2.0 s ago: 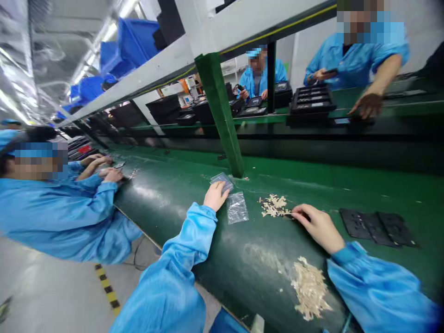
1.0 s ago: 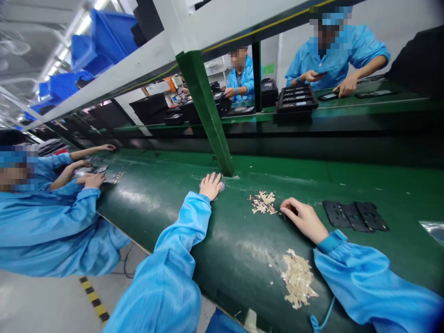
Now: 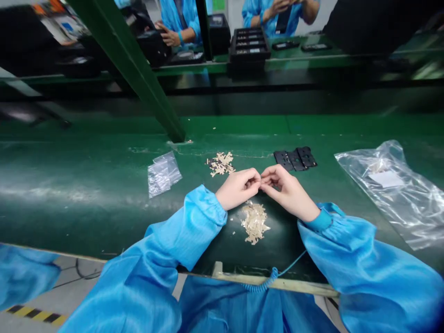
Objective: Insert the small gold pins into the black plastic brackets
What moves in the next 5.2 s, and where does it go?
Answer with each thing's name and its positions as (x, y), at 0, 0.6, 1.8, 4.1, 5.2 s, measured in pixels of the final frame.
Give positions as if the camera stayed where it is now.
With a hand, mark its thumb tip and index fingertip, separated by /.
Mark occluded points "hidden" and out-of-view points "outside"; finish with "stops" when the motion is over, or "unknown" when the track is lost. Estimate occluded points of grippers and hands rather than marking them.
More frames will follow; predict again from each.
small gold and black pin strip: (260, 182) (257, 197) (252, 188) hidden (296, 219)
left hand: (259, 186)/(258, 188) (250, 201)/(251, 205) (246, 194)/(246, 196) outside/(373, 332) (339, 321)/(318, 317)
right hand: (262, 185)/(262, 178) (261, 201)/(260, 192) (265, 194)/(265, 202) outside (299, 222)/(301, 225)

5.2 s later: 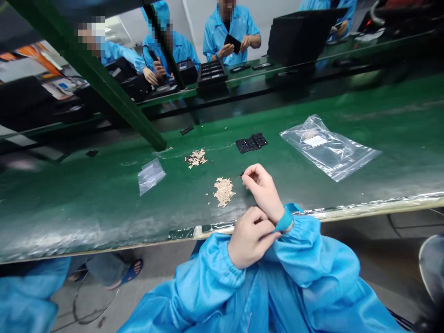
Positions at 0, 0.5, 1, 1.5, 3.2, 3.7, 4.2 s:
left hand: (280, 233)/(271, 240) (233, 226)/(235, 235) (239, 222)/(241, 230) (234, 211)/(235, 219) unknown
right hand: (245, 176)/(247, 178) (245, 217)/(238, 208) (253, 231)/(249, 224) (252, 245)/(250, 227) unknown

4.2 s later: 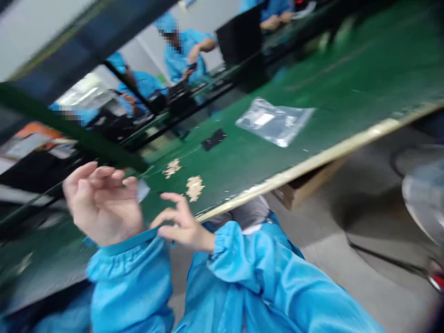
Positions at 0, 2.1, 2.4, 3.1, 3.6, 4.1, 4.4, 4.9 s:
black plastic bracket with cutouts: (111, 152) (111, 152) (173, 116) (115, 125) (120, 139) (121, 135) (111, 129) (118, 130)
black plastic bracket: (207, 144) (207, 150) (207, 150) (196, 143) (192, 143) stops
small gold and black pin strip: hidden (196, 139) (196, 137) (182, 144) (170, 154) (168, 150) (163, 145) (164, 145)
left hand: (69, 193)/(85, 182) (175, 154)/(181, 154) (192, 129)/(191, 128) (159, 145)/(161, 144) (167, 160)/(168, 162) (164, 157)/(164, 160) (159, 152)/(159, 156) (159, 151)/(160, 155)
right hand: (138, 240)/(138, 214) (205, 157)/(196, 139) (207, 155)/(195, 134) (182, 145)/(184, 146) (173, 152)/(172, 154) (171, 151)/(168, 151) (166, 146)/(162, 146) (165, 145)/(165, 146)

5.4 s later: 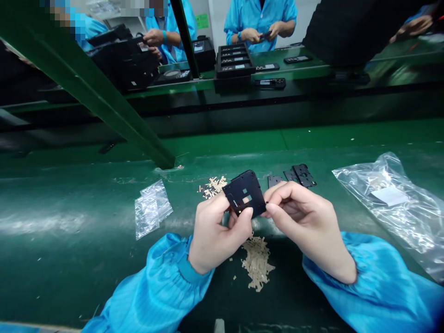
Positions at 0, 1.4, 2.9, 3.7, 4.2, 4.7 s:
black plastic bracket with cutouts: (245, 195) (250, 199) (257, 201) (251, 198) (251, 203) (252, 206)
small gold and black pin strip: (266, 205) (266, 218) hidden hidden hidden hidden
left hand: (248, 209)/(245, 217) (250, 203)/(248, 206) (258, 208)/(253, 210) (256, 202)/(259, 205) (255, 205)/(260, 215) (258, 206)/(261, 218)
right hand: (267, 205)/(274, 214) (271, 216)/(279, 226) (267, 218)/(274, 226) (266, 207)/(269, 215) (270, 205)/(269, 219) (267, 206)/(271, 220)

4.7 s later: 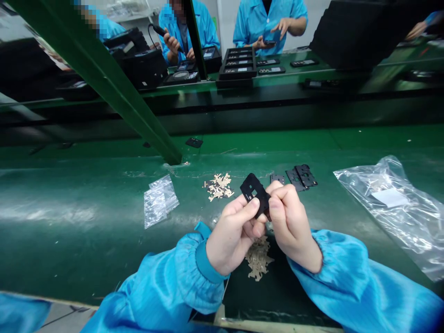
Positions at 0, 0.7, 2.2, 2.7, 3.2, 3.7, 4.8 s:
black plastic bracket with cutouts: (256, 195) (254, 191) (261, 197) (257, 192) (254, 189) (249, 187) (297, 143)
left hand: (261, 198)/(263, 208) (262, 196)/(262, 204) (265, 204)/(269, 200) (277, 211)/(272, 198) (267, 200)/(262, 201) (258, 196)/(258, 192) unknown
right hand: (269, 198)/(272, 210) (275, 200)/(273, 214) (272, 216)/(281, 222) (268, 210)/(277, 218) (268, 203)/(270, 210) (263, 203)/(272, 210) (272, 189)/(271, 193)

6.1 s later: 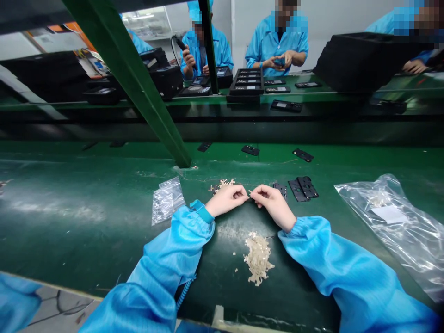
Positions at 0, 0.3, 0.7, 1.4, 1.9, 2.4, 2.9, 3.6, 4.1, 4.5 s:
black plastic bracket with cutouts: (204, 146) (204, 146) (204, 146) (204, 146) (204, 146) (204, 146) (204, 146) (235, 145) (249, 155) (287, 173)
small gold and black pin strip: (249, 194) (255, 199) (255, 197) (254, 204) (252, 201) (254, 203) (252, 203) (263, 197) (273, 192) (283, 188)
left hand: (247, 199)/(245, 202) (241, 206)/(244, 202) (252, 201)/(252, 203) (252, 203)/(252, 205) (247, 199)/(245, 202) (250, 203)/(249, 206) (248, 201)/(245, 201) (240, 146)/(236, 143) (248, 155)/(243, 138) (273, 185)/(271, 189)
right hand: (251, 194)/(254, 198) (255, 199)/(255, 199) (254, 198)/(261, 198) (257, 201)/(254, 205) (264, 203)/(260, 209) (259, 201)/(257, 207) (260, 210)/(256, 214) (269, 196)/(267, 200) (269, 194)/(271, 200) (291, 186)/(291, 192)

